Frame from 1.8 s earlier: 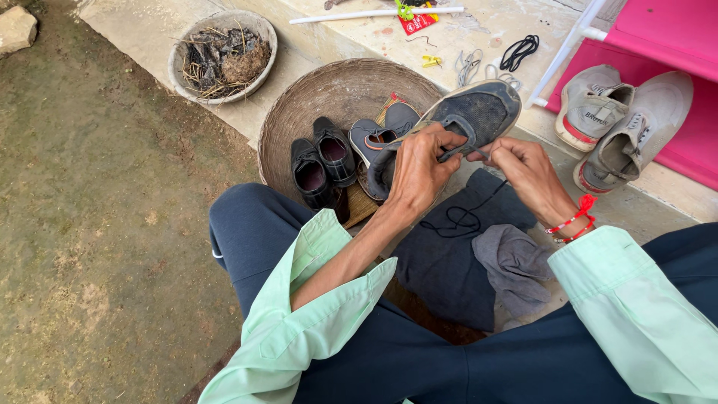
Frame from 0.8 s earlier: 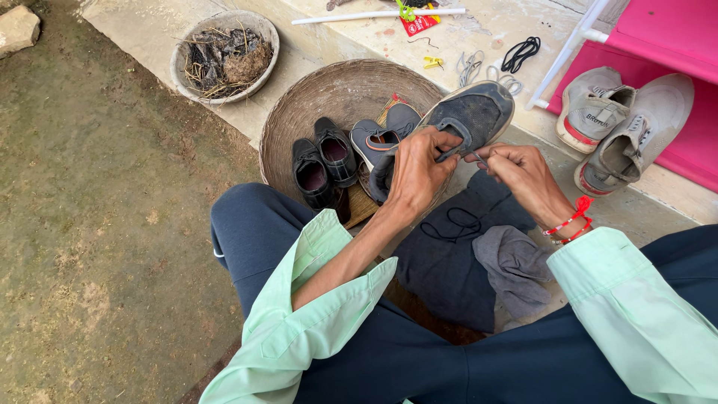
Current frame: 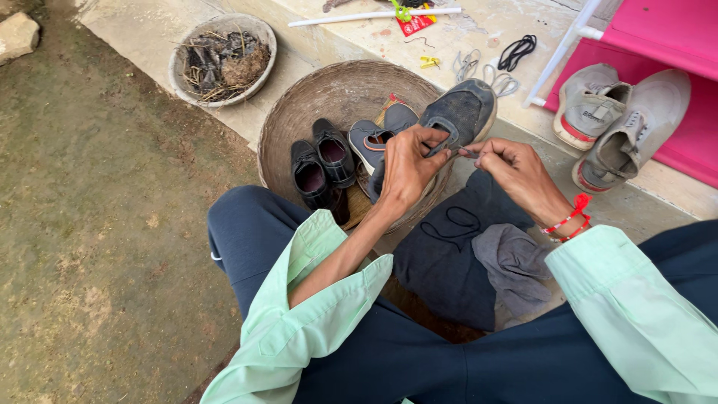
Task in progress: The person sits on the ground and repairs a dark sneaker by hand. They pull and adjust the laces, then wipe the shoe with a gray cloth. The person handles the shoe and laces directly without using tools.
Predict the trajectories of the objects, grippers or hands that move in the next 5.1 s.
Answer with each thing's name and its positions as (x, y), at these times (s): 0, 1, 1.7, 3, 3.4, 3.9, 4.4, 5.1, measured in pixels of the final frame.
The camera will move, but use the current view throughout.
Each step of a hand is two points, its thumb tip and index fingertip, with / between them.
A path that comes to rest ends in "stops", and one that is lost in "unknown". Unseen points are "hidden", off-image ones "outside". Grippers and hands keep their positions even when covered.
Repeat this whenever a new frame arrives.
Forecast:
dark worn sneaker: (445, 126) (386, 120) (436, 151) outside outside outside stops
black shoelace: (457, 222) (457, 222) (484, 171) (684, 282) outside outside (565, 225) (481, 194)
left hand: (447, 152)/(443, 133) (394, 113)/(381, 102) (448, 139)/(430, 122) (712, 209)/(702, 191) outside outside/(713, 133) (643, 130)/(643, 149) (455, 106)/(475, 107)
right hand: (483, 155)/(483, 170) (493, 140)/(489, 144) (460, 186)/(488, 169) outside outside outside (679, 133)/(649, 143) (472, 142)/(459, 148)

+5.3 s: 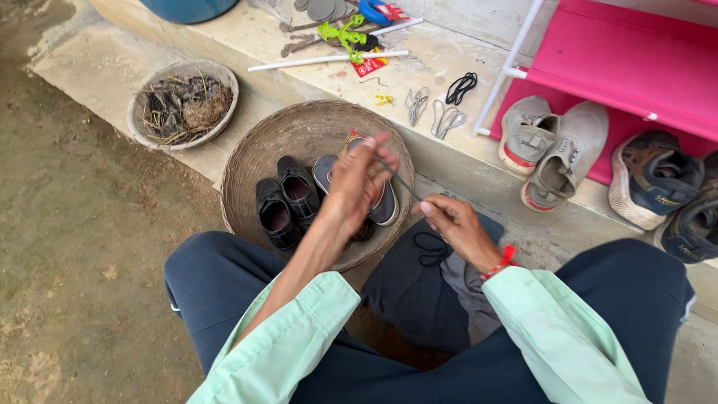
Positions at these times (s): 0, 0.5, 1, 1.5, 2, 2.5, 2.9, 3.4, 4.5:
black shoelace: (424, 224) (452, 223) (448, 227) (435, 236) (424, 182) (436, 219) (435, 176) (437, 198) (423, 181)
left hand: (370, 141)/(386, 136) (415, 177)/(421, 177) (420, 198)/(429, 206) (388, 173)/(402, 175) (269, 121)/(282, 116) (435, 197)/(434, 203) (347, 159)/(360, 152) (431, 187)/(430, 187) (352, 156)/(353, 160)
right hand: (423, 204)/(415, 214) (479, 166)/(467, 174) (472, 163)/(461, 171) (430, 203)/(423, 204) (467, 190)/(461, 192) (444, 199)/(442, 204) (481, 178)/(475, 181) (444, 203)/(442, 199) (503, 170)/(499, 171)

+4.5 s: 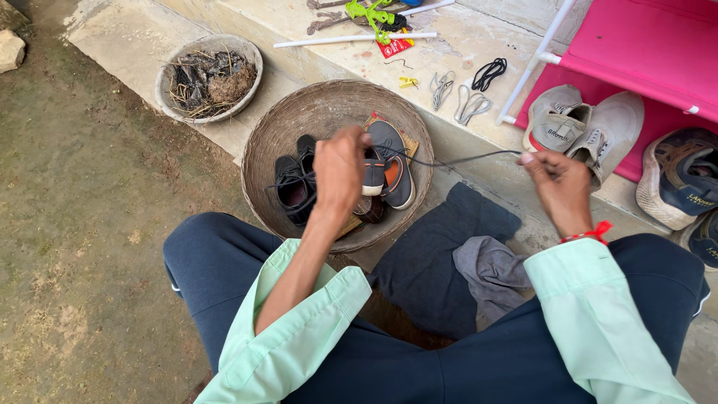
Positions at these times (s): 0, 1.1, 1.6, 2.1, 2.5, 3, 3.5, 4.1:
black shoelace: (438, 163) (454, 169) (438, 202) (449, 193) (451, 190) (447, 196) (447, 173) (364, 147)
left hand: (363, 133)/(365, 138) (410, 156)/(414, 165) (428, 166)/(438, 168) (446, 187)/(456, 193) (448, 191)/(456, 197) (448, 195)/(452, 203) (447, 179)/(460, 182) (251, 107)/(251, 96)
right hand: (524, 155)/(520, 157) (518, 163)/(510, 162) (464, 202)/(460, 194) (461, 192)/(458, 182) (461, 193)/(458, 185) (456, 196)/(452, 190) (462, 186)/(450, 167) (472, 176)/(466, 192)

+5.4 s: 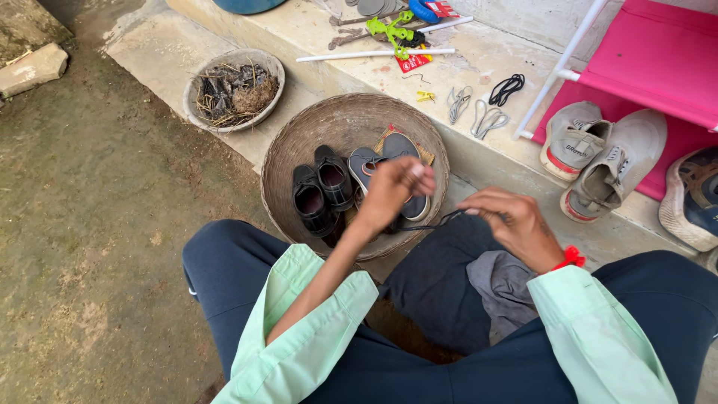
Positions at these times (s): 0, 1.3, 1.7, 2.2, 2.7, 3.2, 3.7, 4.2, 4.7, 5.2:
black shoelace: (432, 224) (442, 197) (399, 185) (410, 174) (440, 220) (457, 205) (460, 203) (439, 199) (430, 206) (436, 184)
left hand: (421, 167)/(431, 175) (441, 174)/(457, 182) (358, 137)/(362, 132) (344, 128)/(355, 127) (440, 182)/(447, 191) (456, 195)/(459, 211) (456, 201)/(450, 208) (419, 190)/(423, 188) (422, 200)/(425, 200) (429, 169)/(418, 152)
right hand: (481, 212)/(464, 204) (454, 200)/(439, 193) (439, 213)/(429, 219) (474, 188)/(473, 177) (464, 211)/(458, 203) (464, 202)/(466, 189) (464, 205)/(464, 194) (459, 221)/(468, 168) (439, 212)/(430, 206) (448, 195)/(440, 205)

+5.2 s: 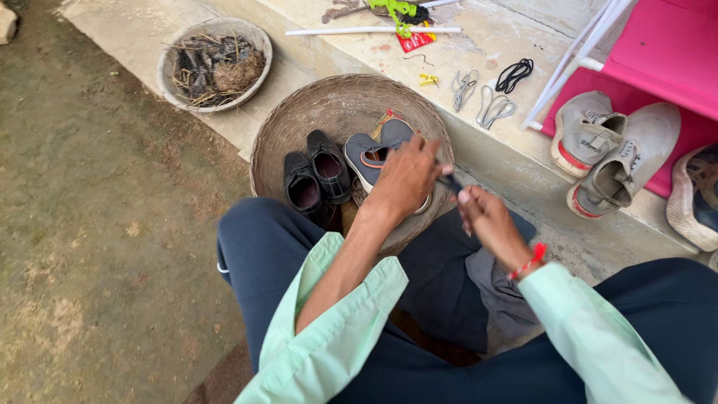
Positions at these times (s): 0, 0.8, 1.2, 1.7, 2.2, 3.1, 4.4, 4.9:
black shoelace: (451, 182) (494, 52) (489, 45) (493, 64) stops
gray sneaker with orange lining: (363, 158) (363, 158) (363, 158) (363, 158) (375, 159) (421, 145) (477, 199) (476, 179)
left hand: (447, 166)/(434, 149) (431, 104)/(420, 76) (417, 109)/(403, 72) (354, 95)/(354, 76) (336, 129)/(319, 81) (404, 151)/(380, 143) (454, 187)/(457, 195) (463, 173)/(463, 175)
right hand: (461, 193)/(452, 203) (492, 54)/(490, 60) (480, 58)/(486, 61) (442, 108)/(437, 95) (384, 192)/(384, 149) (419, 225)/(423, 186) (487, 209)/(478, 219) (469, 219)/(465, 225)

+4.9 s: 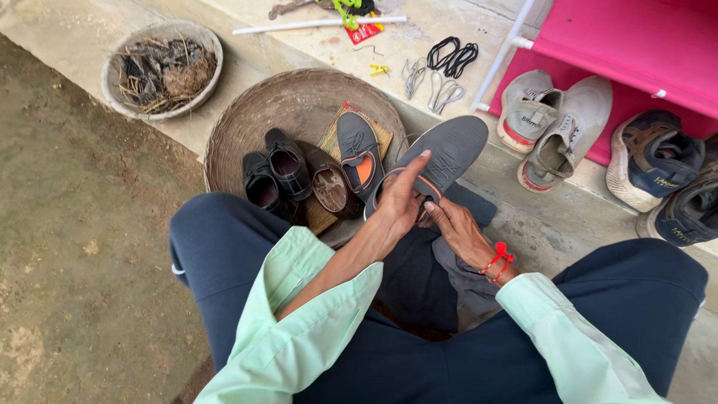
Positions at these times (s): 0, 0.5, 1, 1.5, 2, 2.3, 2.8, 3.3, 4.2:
gray sneaker with orange lining: (432, 165) (391, 147) (374, 142) (385, 190) (381, 191) (384, 189) (386, 161) (357, 175) (352, 178)
light gray cloth: (468, 281) (461, 257) (487, 181) (442, 151) (441, 170) (416, 182) (465, 139) (400, 143) (393, 148)
left hand: (420, 161)/(421, 163) (389, 139)/(402, 138) (368, 133)/(387, 126) (388, 176)/(399, 177) (384, 179)/(396, 175) (384, 176)/(397, 171) (400, 158)/(407, 153) (427, 173)/(420, 160) (409, 192)/(411, 180)
right hand: (428, 204)/(425, 210) (449, 295)/(461, 241) (475, 194)/(511, 162) (470, 179)/(453, 157) (461, 200)/(444, 177) (445, 213)/(426, 187) (476, 165)/(477, 145) (427, 171)/(406, 147) (401, 175)/(395, 153)

